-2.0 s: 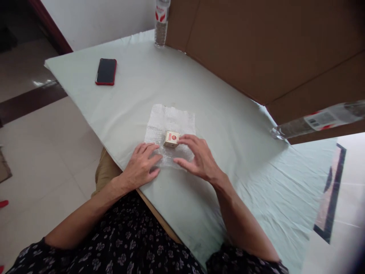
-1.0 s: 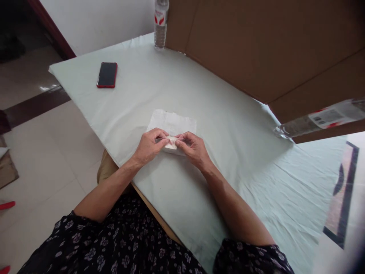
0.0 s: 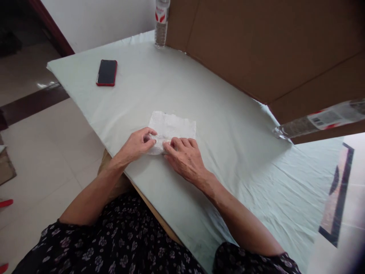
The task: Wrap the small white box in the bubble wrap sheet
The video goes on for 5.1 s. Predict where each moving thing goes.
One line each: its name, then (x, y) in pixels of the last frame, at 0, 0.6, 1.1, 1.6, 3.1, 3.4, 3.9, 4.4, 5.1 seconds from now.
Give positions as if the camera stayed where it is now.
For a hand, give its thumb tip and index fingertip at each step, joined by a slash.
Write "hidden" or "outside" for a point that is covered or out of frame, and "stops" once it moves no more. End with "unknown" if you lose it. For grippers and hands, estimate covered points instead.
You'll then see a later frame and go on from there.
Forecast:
small white box with red logo: (164, 145) (163, 147) (163, 146) (163, 146) (169, 148) (171, 148) (174, 148) (175, 149) (177, 151)
bubble wrap sheet: (172, 134) (170, 134) (171, 133) (174, 132) (180, 133) (180, 133) (181, 138) (181, 138) (179, 137)
left hand: (157, 142)/(159, 135) (151, 144)/(144, 141) (156, 142)/(149, 137) (155, 143)/(152, 144) (166, 140)/(166, 141) (164, 145)/(172, 149) (170, 147)/(174, 148) (170, 146)/(173, 147) (173, 149)/(175, 149)
right hand: (169, 152)/(166, 146) (166, 150)/(165, 145) (166, 149)/(166, 147) (168, 148)/(166, 148) (175, 154)/(172, 154) (179, 154)/(171, 155) (194, 152)/(198, 145) (183, 145)/(198, 132) (184, 142)/(195, 129)

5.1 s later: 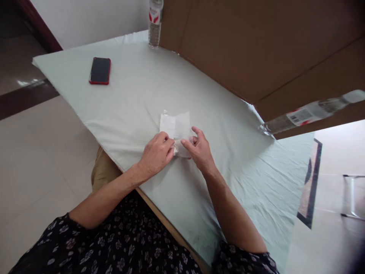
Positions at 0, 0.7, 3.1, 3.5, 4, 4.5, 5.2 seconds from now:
bubble wrap sheet: (176, 135) (177, 133) (172, 134) (171, 133) (172, 132) (174, 134) (170, 153)
left hand: (170, 146)/(172, 146) (171, 147)/(176, 147) (168, 145)/(170, 145) (170, 145)/(178, 139) (170, 145)/(177, 141) (169, 145)/(174, 139) (164, 149)/(168, 146)

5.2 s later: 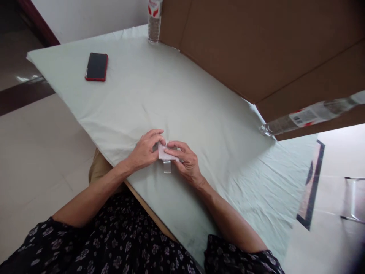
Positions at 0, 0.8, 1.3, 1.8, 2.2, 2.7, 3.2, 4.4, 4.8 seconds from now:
small white box with red logo: (166, 154) (163, 150) (163, 151) (164, 150) (163, 147) (163, 146) (164, 145) (169, 140) (169, 140)
bubble wrap sheet: (166, 154) (165, 144) (164, 143) (164, 145) (163, 144) (163, 145) (164, 146) (168, 140) (168, 140)
left hand: (160, 149)/(164, 145) (163, 139)/(159, 143) (163, 145)/(164, 129) (162, 145)/(161, 127) (162, 141)/(161, 127) (158, 137)/(161, 129) (158, 136)/(161, 130) (156, 130)/(159, 121) (126, 144)/(119, 128)
right hand: (170, 155)/(163, 151) (166, 143)/(165, 132) (165, 144)/(168, 131) (166, 126)/(166, 123) (163, 132)/(165, 128) (166, 139)/(165, 140) (169, 148)/(170, 133) (188, 135)/(187, 127) (188, 138)/(187, 128)

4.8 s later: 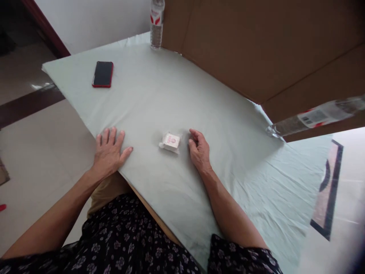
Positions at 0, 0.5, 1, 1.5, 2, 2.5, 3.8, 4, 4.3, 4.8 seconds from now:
left hand: (130, 147)/(123, 132) (147, 141)/(150, 129) (160, 147)/(170, 123) (162, 150)/(173, 127) (163, 150)/(173, 126) (163, 150)/(174, 127) (171, 147)/(173, 125) (171, 149)/(174, 124) stops
right hand: (190, 141)/(188, 131) (186, 140)/(188, 130) (170, 153)/(180, 129) (169, 152)/(177, 131) (172, 148)/(171, 141) (172, 142)/(167, 145) (176, 133)/(174, 137) (176, 132)/(174, 137) (177, 130)/(175, 135) (180, 119)/(180, 125)

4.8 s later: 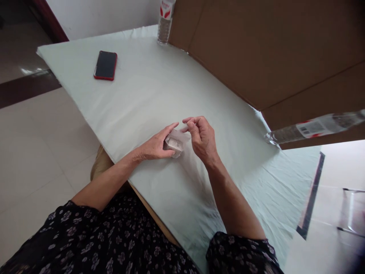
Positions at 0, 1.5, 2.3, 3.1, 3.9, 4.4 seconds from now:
small white box with red logo: (175, 145) (174, 145) (174, 145) (174, 145) (220, 148) (222, 147)
bubble wrap sheet: (177, 141) (179, 134) (176, 130) (172, 141) stops
left hand: (174, 152)/(180, 122) (168, 133)/(166, 124) (149, 118)/(148, 111) (155, 155)/(155, 150) (166, 165)/(164, 137) (168, 162)/(164, 136)
right hand: (189, 120)/(187, 126) (193, 128)/(189, 133) (204, 126)/(203, 124) (182, 168)/(179, 164) (215, 152)/(225, 140) (188, 153)/(190, 142)

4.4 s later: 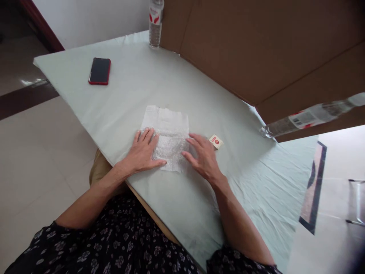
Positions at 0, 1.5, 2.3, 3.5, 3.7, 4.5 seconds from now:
small white box with red logo: (216, 142) (165, 140) (166, 140) (164, 144) (162, 143) (159, 144)
bubble wrap sheet: (165, 138) (165, 138) (165, 130) stops
left hand: (164, 160)/(159, 136) (157, 155)/(154, 133) (158, 149)/(158, 147) (163, 139)/(161, 141) (158, 141)/(158, 133) (150, 141)/(142, 135)
right hand: (183, 151)/(185, 139) (164, 147)/(164, 131) (176, 146)/(175, 148) (168, 145)/(166, 147) (165, 147)/(162, 146) (163, 146)/(159, 145)

